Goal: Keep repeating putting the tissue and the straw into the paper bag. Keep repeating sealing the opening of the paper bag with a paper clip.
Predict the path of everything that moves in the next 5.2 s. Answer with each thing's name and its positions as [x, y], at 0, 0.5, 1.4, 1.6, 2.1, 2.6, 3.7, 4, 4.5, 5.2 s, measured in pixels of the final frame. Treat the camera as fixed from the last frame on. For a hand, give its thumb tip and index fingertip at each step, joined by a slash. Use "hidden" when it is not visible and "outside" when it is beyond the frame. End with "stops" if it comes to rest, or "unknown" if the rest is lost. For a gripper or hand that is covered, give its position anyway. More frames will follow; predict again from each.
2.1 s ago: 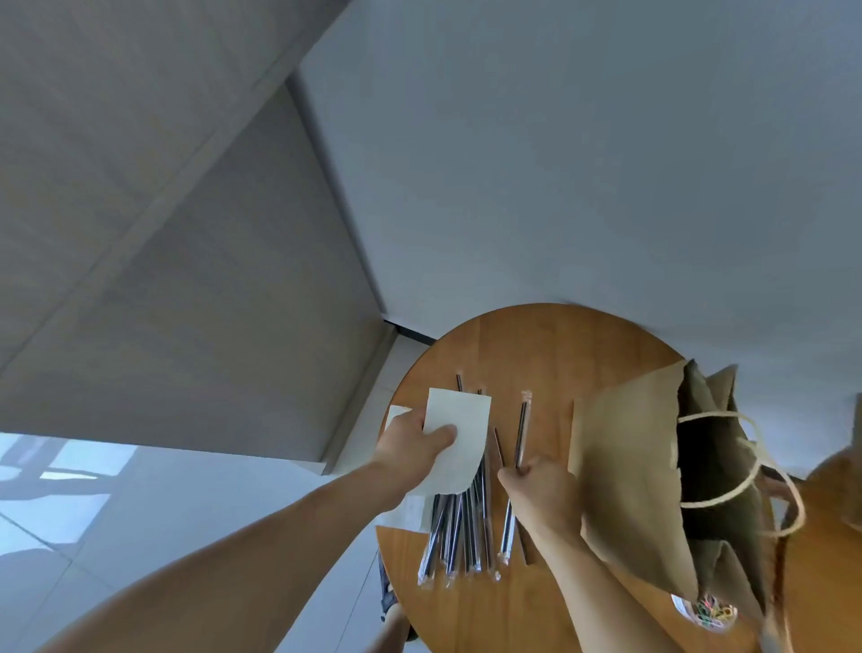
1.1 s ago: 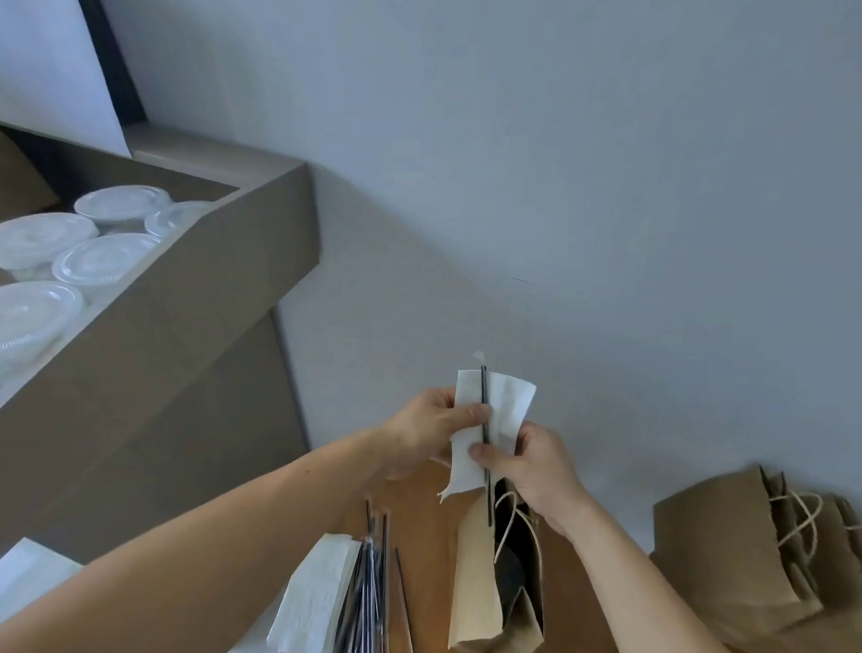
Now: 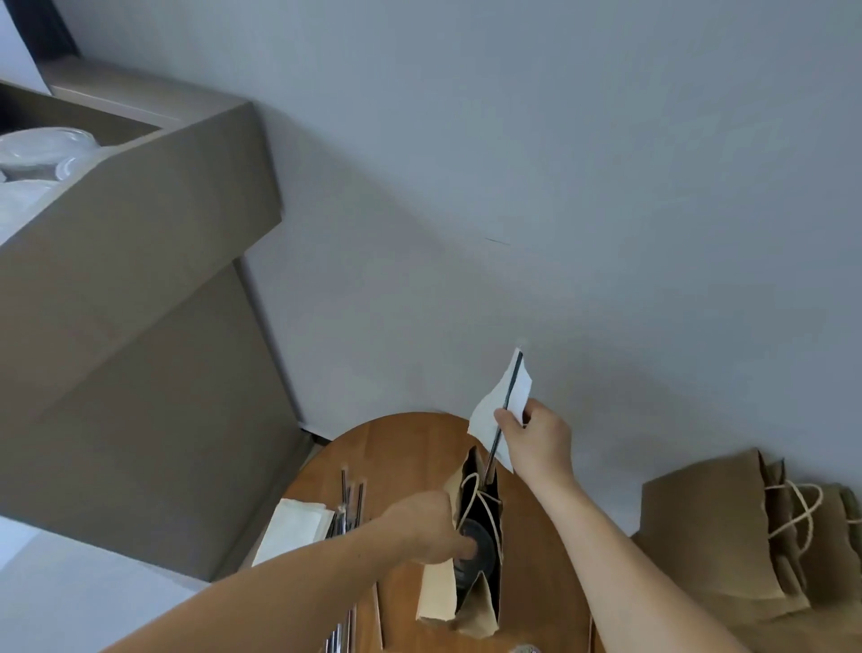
brown paper bag: [461, 559] [475, 565] [479, 549] [469, 557] [467, 549] [482, 553] [496, 541] stops
white tissue: [501, 411] [474, 530] [457, 557] [463, 553] hidden hidden hidden hidden hidden hidden
wrapped black straw: [504, 415] [482, 537] [465, 557] [463, 550] hidden hidden hidden hidden hidden hidden
left hand: [472, 546]/[443, 524] [429, 509]/[426, 535] [428, 521]/[424, 547] [440, 524]/[433, 533] [505, 595]/[490, 548] [471, 520]/[470, 540] [484, 501]/[475, 510] [486, 506]/[483, 520] [484, 501]/[480, 507] [485, 501]/[483, 515]
right hand: [501, 410]/[506, 427] [474, 517]/[478, 524] [461, 514]/[457, 523] [470, 481]/[477, 470] [500, 505]/[480, 527] [521, 513]/[518, 460] [548, 633]/[541, 636] outside outside [528, 619]/[534, 628]

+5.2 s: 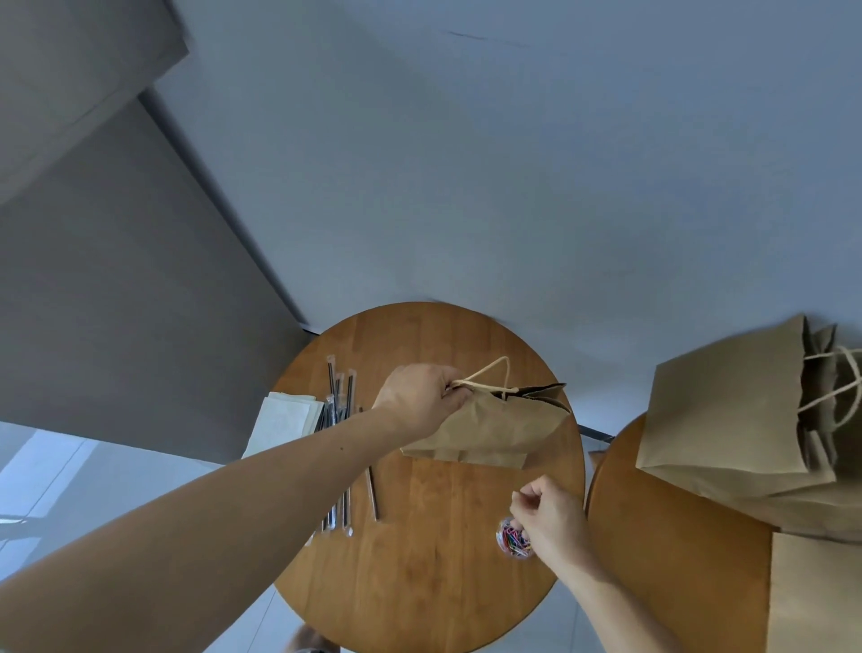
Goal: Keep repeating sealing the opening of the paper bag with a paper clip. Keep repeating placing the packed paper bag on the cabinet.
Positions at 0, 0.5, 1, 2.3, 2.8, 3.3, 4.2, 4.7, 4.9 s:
yellow paper clip: hidden [484, 434] [481, 412] [482, 379] hidden hidden hidden [478, 391] [476, 387]
left hand: [464, 384]/[461, 399] [460, 382]/[456, 394] [460, 381]/[457, 392] [461, 377]/[458, 381] [462, 374]/[467, 380] [465, 371]/[469, 379] [465, 372]/[459, 383] [414, 411]/[410, 374] [404, 398]/[408, 395]
right hand: [514, 495]/[520, 503] [483, 414]/[486, 407] [479, 417]/[480, 405] [483, 371]/[480, 367] [484, 371]/[477, 364] [483, 369]/[478, 364] [477, 383]/[470, 373] [529, 415]/[545, 373] [535, 405]/[535, 403]

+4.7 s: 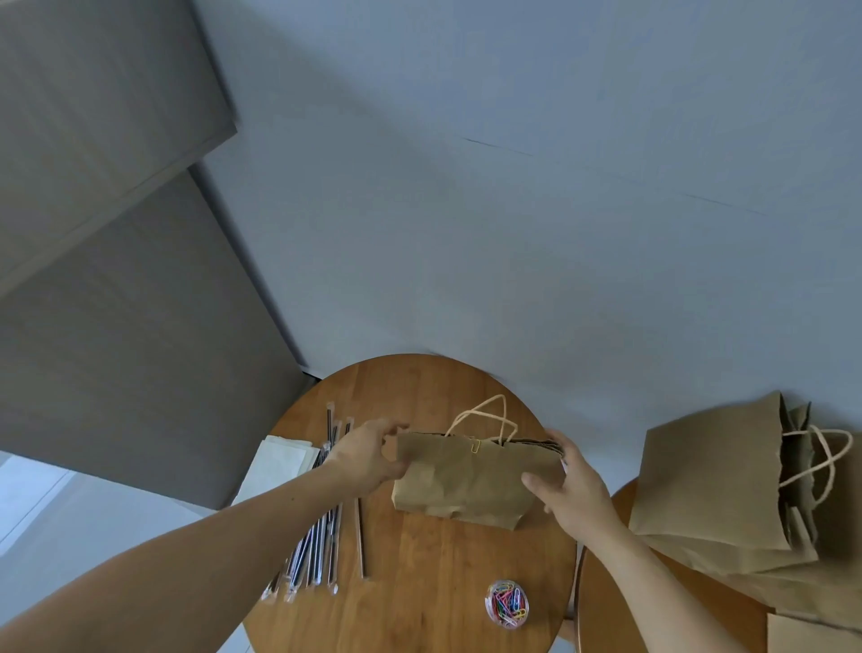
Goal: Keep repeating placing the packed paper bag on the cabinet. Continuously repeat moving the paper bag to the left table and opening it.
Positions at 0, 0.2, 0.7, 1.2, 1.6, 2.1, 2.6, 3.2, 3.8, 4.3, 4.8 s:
brown paper bag: [471, 477] [469, 478] [415, 422] [51, 259] hidden outside outside outside outside outside outside
yellow paper clip: [474, 447] [472, 443] [400, 364] outside hidden hidden outside outside outside hidden hidden
left hand: [410, 464]/[409, 426] [402, 450]/[406, 447] [306, 392]/[319, 386] outside unknown
right hand: [522, 474]/[539, 433] [529, 464]/[529, 462] [484, 383]/[487, 400] [53, 3]/[70, 45] unknown

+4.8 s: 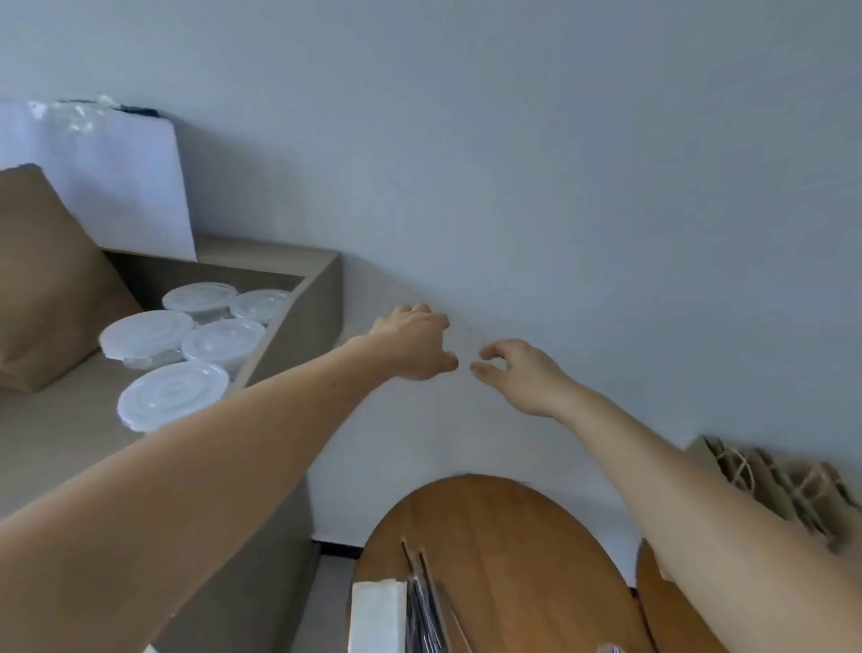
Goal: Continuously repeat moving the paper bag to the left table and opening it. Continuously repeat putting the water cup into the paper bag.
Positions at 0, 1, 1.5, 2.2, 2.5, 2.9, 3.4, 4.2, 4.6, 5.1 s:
brown paper bag: hidden outside outside [831, 563] [700, 507] [598, 504] [602, 491] [607, 485] [627, 487] [614, 455]
left hand: [458, 355]/[443, 318] outside/[856, 558] [853, 587]/[829, 565] [651, 509]/[631, 485] [563, 512]/[541, 493] [529, 552]/[508, 530] [554, 561]/[518, 536] [492, 529]/[493, 542] [552, 545]/[502, 527] [488, 433]/[462, 405]
right hand: [470, 362]/[480, 350] outside outside [766, 567]/[768, 587] [631, 528]/[635, 545] [553, 557]/[571, 573] [563, 532]/[560, 546] [591, 530]/[597, 523] [575, 547]/[571, 520] [544, 431]/[532, 411]

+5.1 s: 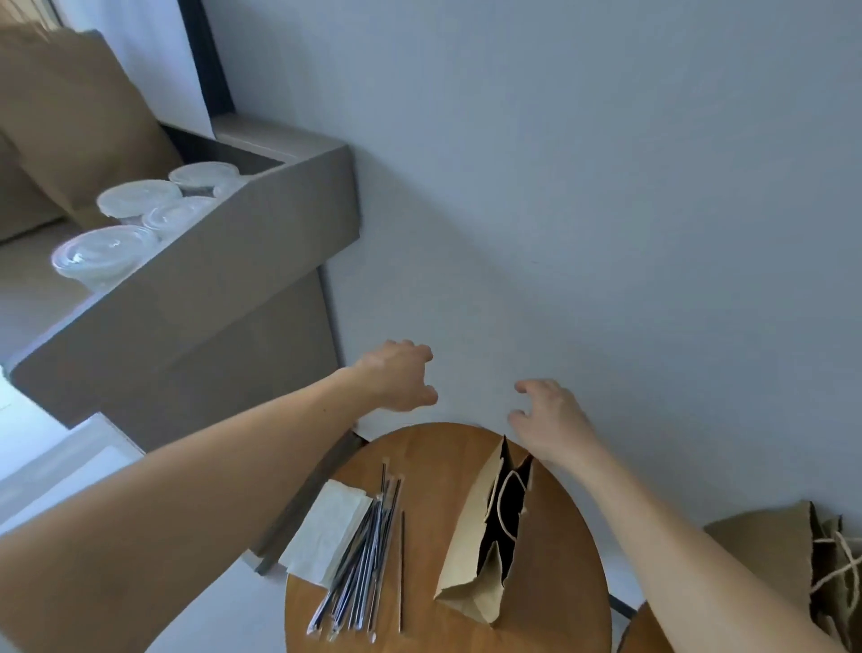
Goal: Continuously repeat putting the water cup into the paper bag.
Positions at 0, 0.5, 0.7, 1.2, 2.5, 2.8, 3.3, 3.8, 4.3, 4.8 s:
clear lidded water cup: [137, 203] [137, 203] [137, 203] [142, 220] [410, 266] [525, 391] [529, 421] [522, 443] [502, 497] [519, 503]
left hand: [433, 386]/[428, 348] [178, 208]/[185, 182] [75, 185]/[80, 161] [36, 215]/[45, 192] [374, 254]/[380, 219] [476, 385]/[477, 346] [489, 536]/[475, 491] [458, 491]/[450, 512] stops
right hand: [514, 408]/[518, 382] [264, 218]/[277, 196] [148, 184]/[167, 163] [112, 231]/[122, 178] [387, 268]/[425, 194] [505, 390]/[538, 327] [515, 424]/[552, 377] [507, 449]/[542, 399] [514, 543]/[479, 470] [512, 529]/[503, 458]

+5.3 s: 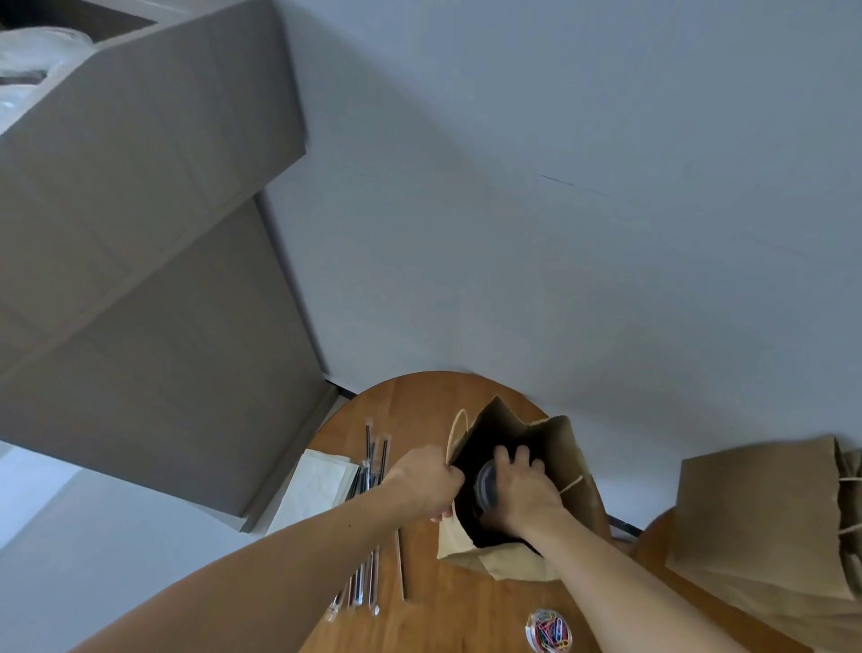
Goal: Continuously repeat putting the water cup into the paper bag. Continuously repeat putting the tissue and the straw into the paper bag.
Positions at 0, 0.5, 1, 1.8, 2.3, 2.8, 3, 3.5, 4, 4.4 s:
clear lidded water cup: [492, 487] [471, 492] [492, 505] hidden hidden hidden hidden hidden hidden hidden
white tissue: hidden hidden hidden [299, 503] [305, 501] [307, 501] [309, 500] [333, 477] [339, 476] [383, 417]
wrapped black straw: [400, 559] [400, 559] [400, 559] [400, 559] [400, 559] [400, 559] [400, 559] [400, 559] [390, 529] [373, 433]
left hand: [453, 471]/[449, 485] [459, 473]/[449, 482] [469, 486]/[447, 492] [299, 446]/[308, 446] [296, 462]/[308, 457] [292, 466]/[303, 460] [292, 467]/[302, 460] [335, 457]/[336, 458] [338, 455]/[339, 453] [381, 405]/[395, 404]
right hand: [479, 514]/[495, 450] [470, 506]/[481, 462] [511, 449]/[506, 442] [332, 494]/[339, 510] [332, 501]/[332, 516] [329, 500]/[334, 514] [335, 499]/[335, 512] [347, 478]/[357, 478] [395, 535]/[397, 546] [382, 448]/[381, 447]

